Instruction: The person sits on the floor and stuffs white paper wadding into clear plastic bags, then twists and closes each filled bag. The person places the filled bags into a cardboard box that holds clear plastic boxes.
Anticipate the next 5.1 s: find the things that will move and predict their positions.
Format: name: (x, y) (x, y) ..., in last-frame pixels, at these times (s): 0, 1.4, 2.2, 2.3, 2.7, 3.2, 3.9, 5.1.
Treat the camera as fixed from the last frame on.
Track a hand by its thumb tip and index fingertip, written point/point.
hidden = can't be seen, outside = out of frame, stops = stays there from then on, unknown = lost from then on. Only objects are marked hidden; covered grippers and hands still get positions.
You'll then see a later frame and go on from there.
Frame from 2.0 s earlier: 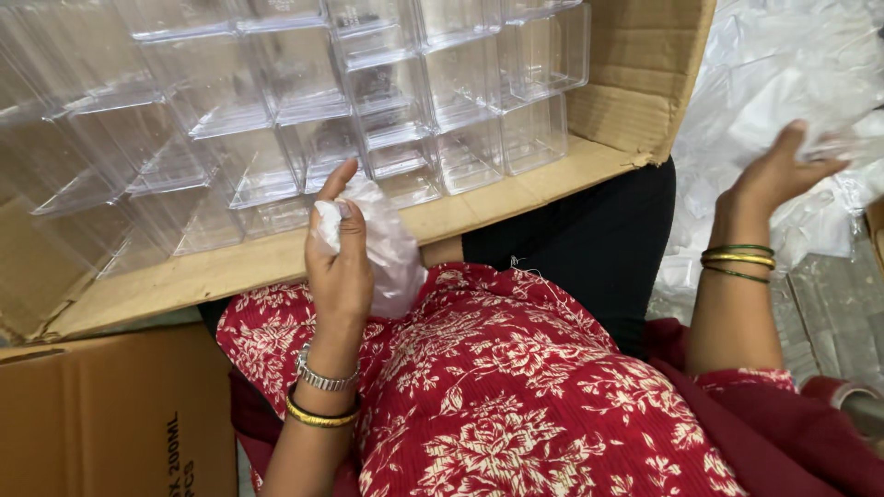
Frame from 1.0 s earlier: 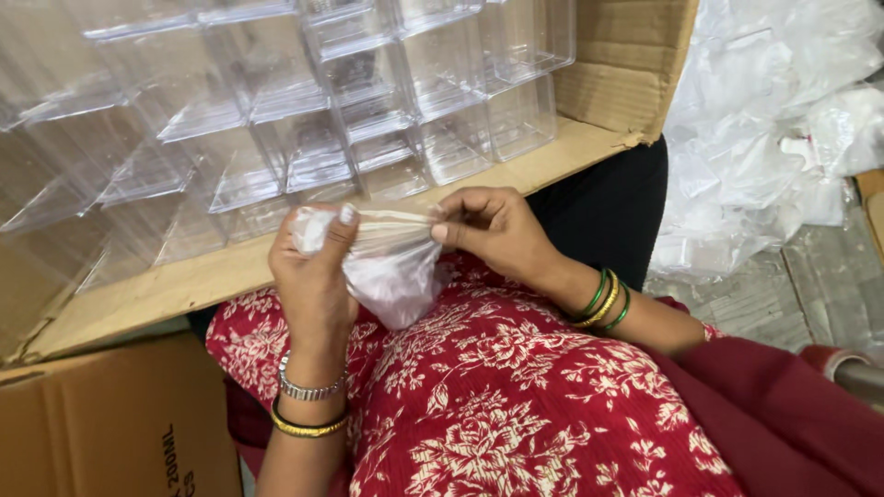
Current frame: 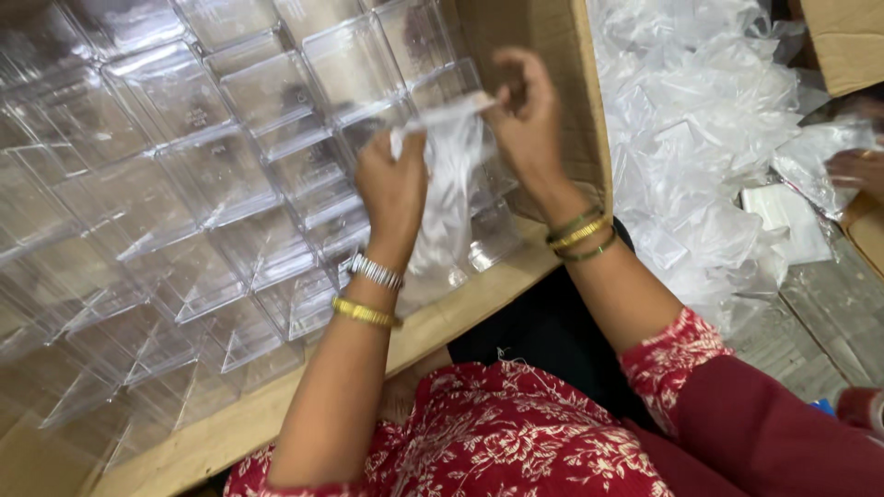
bunch of thin plastic bags: (431, 228) (371, 348) (384, 352) (388, 350) (402, 362) (405, 352) (452, 290) (442, 304)
thin clear plastic bag: (449, 145) (542, 307) hidden hidden hidden hidden hidden hidden
thin clear plastic bag: hidden hidden hidden hidden hidden (433, 309) (502, 222) (484, 237)
left hand: (415, 139)/(410, 157) (450, 276)/(441, 277) (422, 295)/(409, 295) (417, 294)/(400, 297) (385, 293)/(381, 283) (398, 293)/(390, 287) (463, 222)/(456, 230) (442, 222)/(440, 201)
right hand: (485, 110)/(495, 71) (558, 264)/(541, 250) (643, 136)/(670, 121) (631, 144)/(645, 141) (443, 281)/(443, 271) (468, 274)/(481, 269) (548, 177)/(557, 164) (520, 202)/(498, 182)

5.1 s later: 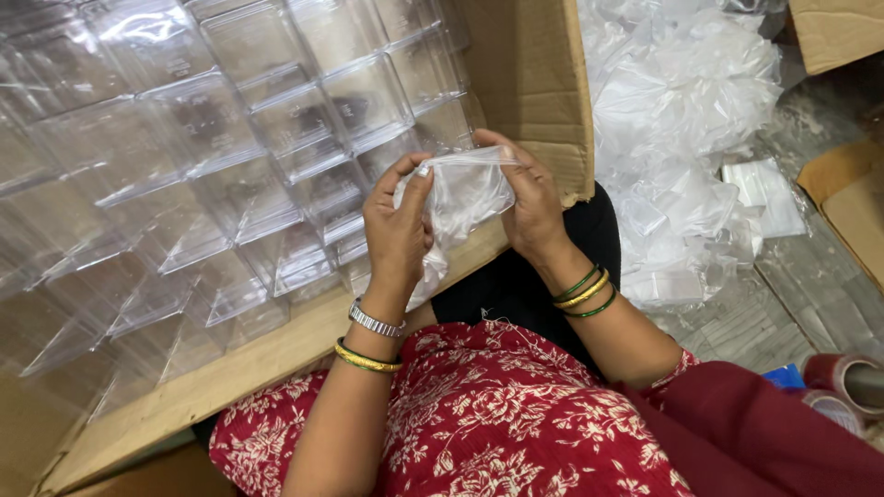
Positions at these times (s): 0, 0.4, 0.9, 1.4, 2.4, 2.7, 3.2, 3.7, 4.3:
bunch of thin plastic bags: (425, 255) (410, 276) (358, 292) (386, 270) (415, 297) (395, 322) (393, 296) (410, 271) (372, 144)
thin clear plastic bag: (467, 191) (457, 215) (460, 256) (706, 134) hidden hidden hidden hidden hidden
clear plastic box: (467, 193) (457, 219) (460, 253) (687, 138) hidden hidden hidden hidden hidden
thin clear plastic bag: hidden hidden hidden hidden hidden (412, 257) (410, 231) (407, 178) (348, 29)
left hand: (426, 172)/(424, 154) (410, 195)/(418, 181) (405, 196)/(415, 208) (396, 209)/(395, 189) (406, 227)/(408, 227) (388, 232)/(378, 232) (371, 209)/(365, 202) (327, 137)/(352, 171) (299, 14)/(301, 39)
right hand: (502, 156)/(482, 137) (499, 174)/(483, 146) (488, 187)/(454, 196) (802, 117)/(783, 119) (435, 244)/(431, 231) (446, 209)/(444, 200) (439, 199)/(429, 188) (466, 72)/(451, 91) outside

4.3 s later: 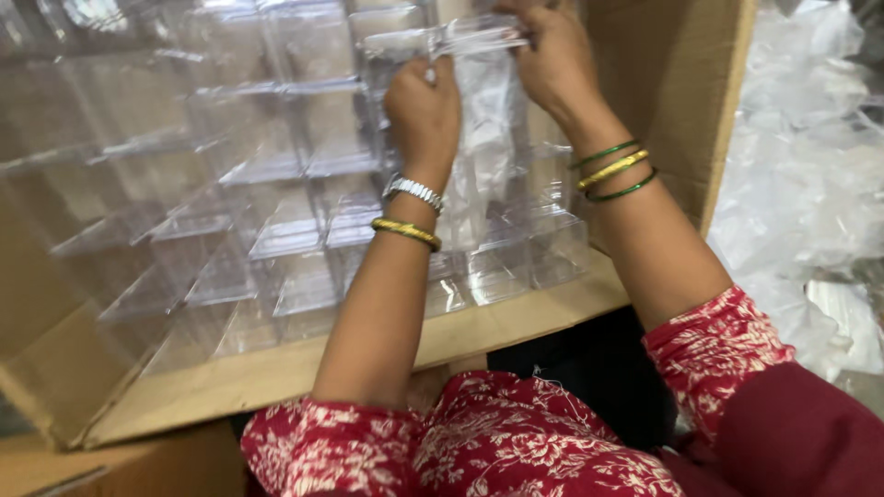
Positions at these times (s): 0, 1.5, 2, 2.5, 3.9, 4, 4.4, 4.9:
bunch of thin plastic bags: (470, 186) (483, 339) (476, 339) (498, 345) (424, 315) (419, 316) (426, 315) (442, 325)
thin clear plastic bag: hidden hidden hidden hidden (558, 263) (565, 274) (588, 274) (573, 283)
left hand: (443, 55)/(435, 75) (489, 234)/(480, 201) (503, 249)/(503, 246) (535, 269)/(531, 255) (533, 288)/(518, 276) (537, 289)/(524, 278) (546, 323)/(545, 298) (534, 289)/(546, 299)
right hand: (516, 38)/(506, 10) (659, 229)/(643, 210) (618, 251)/(608, 238) (565, 267)/(564, 257) (618, 231)/(610, 236) (627, 227)/(619, 236) (621, 224)/(610, 229) (627, 237)/(603, 243)

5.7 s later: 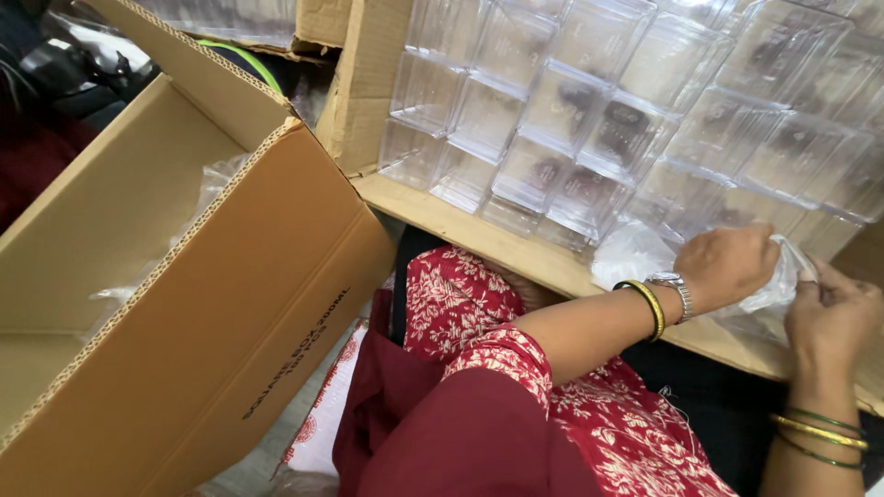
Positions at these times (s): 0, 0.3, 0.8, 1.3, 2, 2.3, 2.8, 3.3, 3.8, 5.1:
bunch of thin plastic bags: (638, 258) (642, 262) (685, 286) (642, 278) (605, 267) (620, 284) (614, 281) (547, 282) (525, 288) (567, 334)
thin clear plastic bag: (773, 280) (782, 296) (839, 314) (817, 322) (763, 304) (764, 311) (761, 327) (688, 295) (596, 382) (719, 445)
clear plastic box: hidden hidden hidden hidden hidden (760, 322) (758, 333) (683, 300) (655, 297) (730, 456)
left hand: (777, 243)/(764, 247) (785, 256)/(773, 257) (831, 286)/(823, 267) (798, 331)/(773, 317) (733, 285)/(714, 285) (758, 278)/(731, 265) (777, 280)/(752, 264) (683, 268)/(666, 274) (619, 346)/(607, 349) (689, 299)/(678, 312)
right hand: (803, 272)/(812, 259) (817, 284)/(811, 282) (848, 331)/(857, 308) (853, 313)/(840, 290) (805, 295)/(794, 291) (821, 314)/(834, 301) (809, 329)/(805, 290) (727, 291)/(729, 264) (630, 451)/(607, 447) (727, 399)/(696, 362)

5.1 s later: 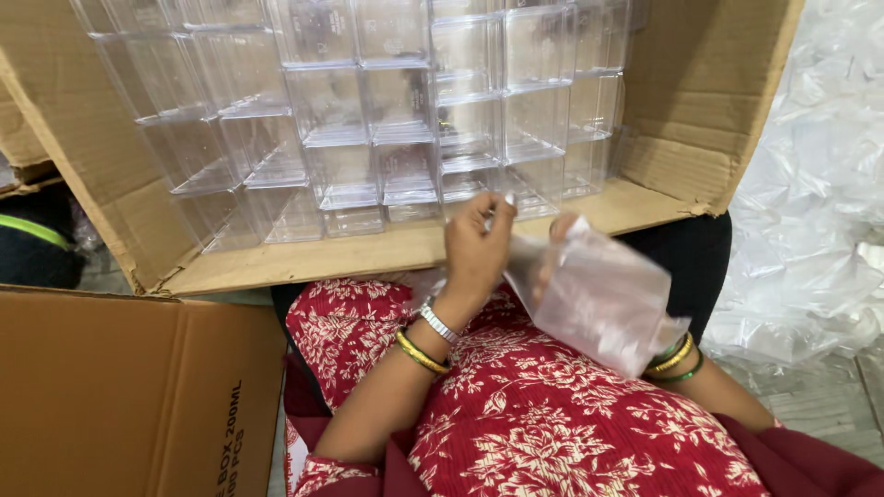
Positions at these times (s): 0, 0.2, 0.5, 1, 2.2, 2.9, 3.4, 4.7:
bunch of thin plastic bags: (449, 283) (485, 280) (502, 281) (517, 265) (525, 266) (513, 267) (510, 266) (494, 183)
thin clear plastic bag: (597, 297) (672, 287) (816, 249) hidden hidden hidden hidden hidden
clear plastic box: (602, 301) (682, 291) (816, 251) hidden hidden hidden hidden hidden
thin clear plastic bag: hidden hidden hidden hidden hidden (548, 220) (552, 216) (534, 55)
left hand: (518, 197)/(520, 212) (535, 218)/(516, 210) (519, 215)/(514, 179) (514, 210)/(521, 205) (531, 229)/(511, 214) (521, 207)/(514, 193) (514, 204)/(511, 208) (496, 50)/(486, 32)
right hand: (581, 259)/(549, 243) (690, 240)/(665, 221) outside/(871, 207) (779, 205)/(832, 209) (560, 208)/(558, 193) (584, 194)/(583, 183) (605, 193)/(597, 194) (589, 39)/outside

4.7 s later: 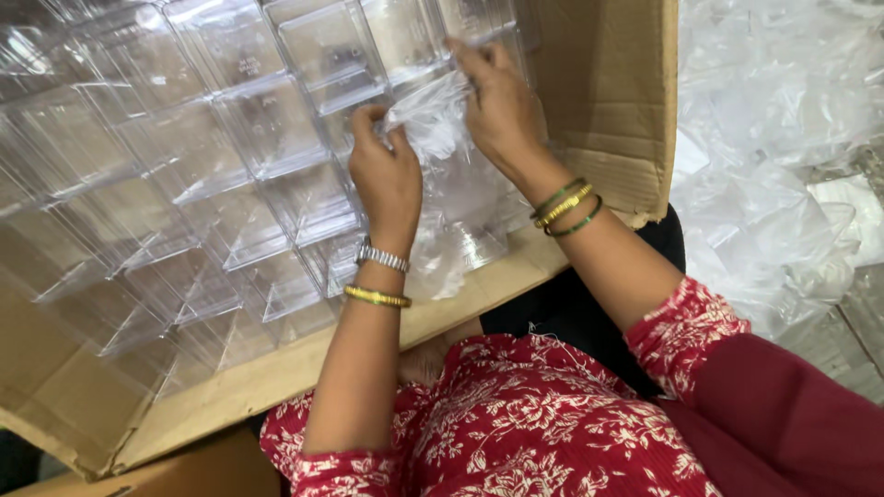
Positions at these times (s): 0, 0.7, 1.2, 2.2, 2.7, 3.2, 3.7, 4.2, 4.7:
bunch of thin plastic bags: (432, 242) (444, 271) (448, 336) (451, 326) (439, 319) (437, 324) (435, 321) (433, 319) (447, 382)
thin clear plastic bag: (434, 121) (482, 200) (545, 305) (744, 198) hidden hidden hidden hidden hidden
clear plastic box: (431, 113) (484, 195) (550, 305) (744, 201) hidden hidden hidden hidden hidden
thin clear plastic bag: hidden hidden hidden hidden hidden hidden (513, 276) (526, 270) (512, 334)
left hand: (399, 128)/(384, 116) (432, 186)/(428, 161) (494, 270)/(500, 278) (486, 281)/(476, 246) (504, 286)/(502, 238) (494, 274)/(484, 255) (496, 273)/(488, 255) (504, 270)/(496, 254) (460, 302)/(471, 305)
right hand: (479, 92)/(452, 40) (522, 157)/(512, 129) (555, 262)/(522, 256) (745, 197)/(803, 206) (641, 193)/(655, 184) (543, 250)/(547, 240) (541, 256)/(538, 237) (564, 243)/(561, 250) (580, 302)/(551, 315)

